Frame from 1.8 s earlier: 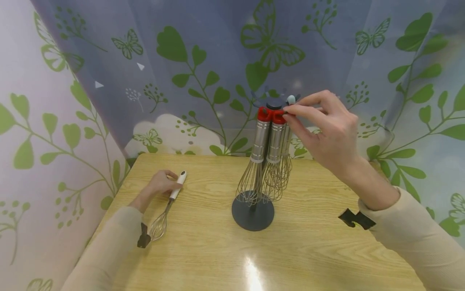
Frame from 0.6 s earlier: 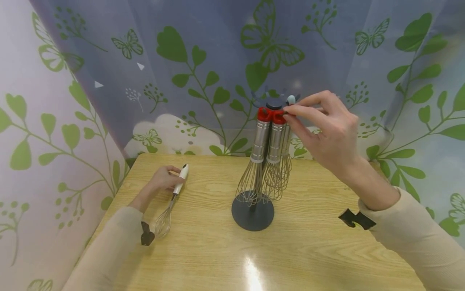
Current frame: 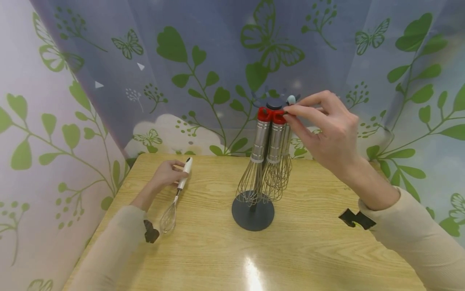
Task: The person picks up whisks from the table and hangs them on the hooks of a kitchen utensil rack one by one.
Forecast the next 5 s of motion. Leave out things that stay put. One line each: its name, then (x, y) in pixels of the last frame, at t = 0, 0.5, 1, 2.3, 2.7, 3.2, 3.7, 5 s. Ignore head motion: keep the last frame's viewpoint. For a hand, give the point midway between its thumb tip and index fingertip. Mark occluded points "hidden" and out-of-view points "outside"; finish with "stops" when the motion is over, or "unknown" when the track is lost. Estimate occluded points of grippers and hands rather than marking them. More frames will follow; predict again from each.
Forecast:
white-handled whisk: (182, 185) (190, 184) (199, 183) (219, 176) (221, 175) (223, 170) (225, 167) (224, 152)
left hand: (190, 169) (198, 168) (206, 165) (226, 157) (229, 154) (230, 150) (232, 148) (233, 131)

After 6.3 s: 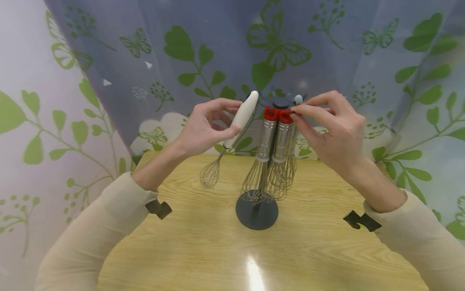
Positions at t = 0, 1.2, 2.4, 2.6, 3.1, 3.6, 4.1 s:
white-handled whisk: (230, 141) (231, 142) (243, 148) (244, 148) (248, 148) stops
left hand: (240, 120) (245, 122) (251, 130) stops

